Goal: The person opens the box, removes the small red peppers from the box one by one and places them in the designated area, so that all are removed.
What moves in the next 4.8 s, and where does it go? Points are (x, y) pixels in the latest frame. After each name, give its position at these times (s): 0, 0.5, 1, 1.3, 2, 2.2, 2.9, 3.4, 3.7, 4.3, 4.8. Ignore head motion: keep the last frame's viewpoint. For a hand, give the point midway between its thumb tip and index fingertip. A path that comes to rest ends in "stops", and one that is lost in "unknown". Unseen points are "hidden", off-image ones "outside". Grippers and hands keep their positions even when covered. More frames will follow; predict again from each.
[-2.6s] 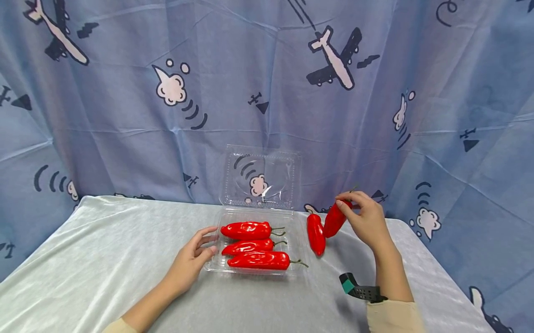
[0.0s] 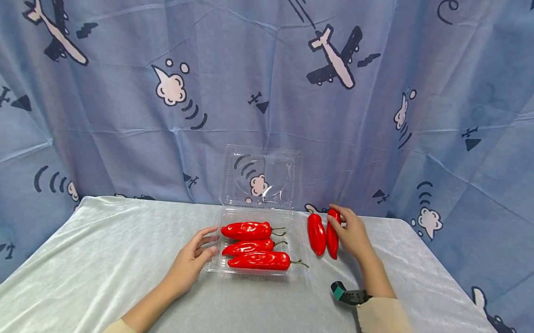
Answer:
small red pepper: (333, 234) (332, 238) (331, 239) (331, 239) (336, 244) stops
right hand: (338, 211) (337, 215) (336, 217) (337, 216) (346, 207) (346, 201) (338, 196) (328, 200) (322, 205) (309, 213) (294, 225)

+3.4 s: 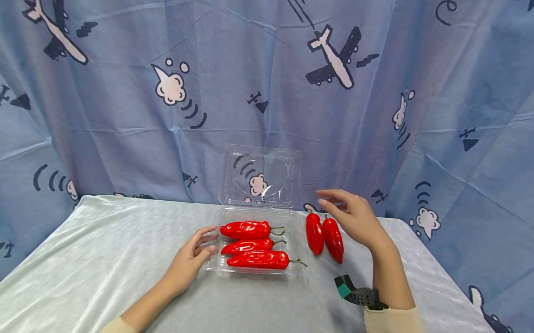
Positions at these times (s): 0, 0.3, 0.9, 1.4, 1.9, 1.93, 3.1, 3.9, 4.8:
small red pepper: (260, 260) (260, 260) (260, 260) (260, 260) (260, 260) (260, 260) (259, 259) (261, 254) (280, 233)
right hand: (327, 199) (321, 204) (308, 213) (293, 225) (285, 237) (285, 238) (281, 258) (285, 246) (302, 218)

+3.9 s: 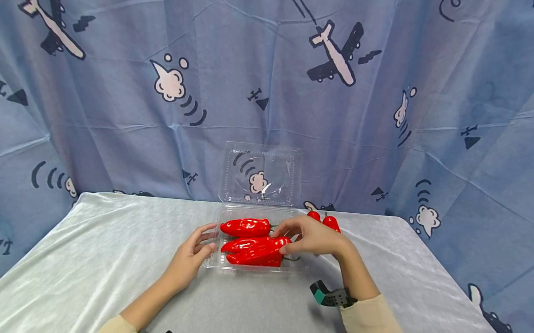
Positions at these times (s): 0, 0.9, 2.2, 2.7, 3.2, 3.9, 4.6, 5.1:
small red pepper: (261, 252) (280, 232) (344, 203) (354, 208) (352, 216) (349, 217) stops
right hand: (286, 244) (302, 216) (355, 187) (363, 192) (358, 201) (355, 201) (357, 201) (358, 205)

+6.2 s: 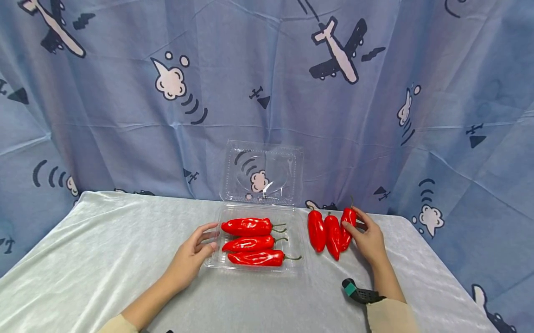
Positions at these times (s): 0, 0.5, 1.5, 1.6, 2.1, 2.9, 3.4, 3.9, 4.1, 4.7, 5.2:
right hand: (357, 214) (356, 218) (355, 220) (354, 220) (355, 219) (359, 201) (337, 197) (301, 193) (288, 191) (273, 205) (269, 214)

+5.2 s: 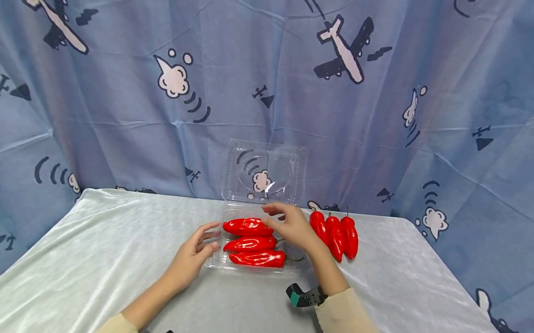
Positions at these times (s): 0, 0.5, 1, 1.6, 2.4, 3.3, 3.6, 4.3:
small red pepper: (249, 227) (249, 226) (249, 226) (252, 223) (273, 216) (296, 208) (301, 204) (318, 201)
right hand: (271, 215) (269, 224) (269, 225) (274, 221) (292, 211) (316, 202) (325, 197) (349, 183)

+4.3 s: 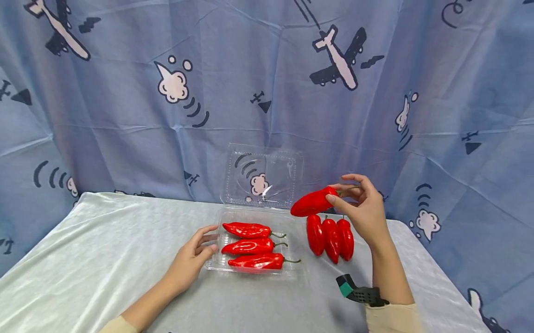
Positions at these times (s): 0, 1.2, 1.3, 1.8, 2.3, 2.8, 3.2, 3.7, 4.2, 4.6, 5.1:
small red pepper: (315, 203) (369, 217) (373, 217) (374, 222) (367, 230) (367, 228) (366, 226) (367, 226) (369, 226) (367, 229) (362, 236)
right hand: (344, 185) (388, 200) (391, 200) (387, 207) (379, 214) (375, 215) (371, 216) (374, 216) (378, 216) (377, 217) (370, 223)

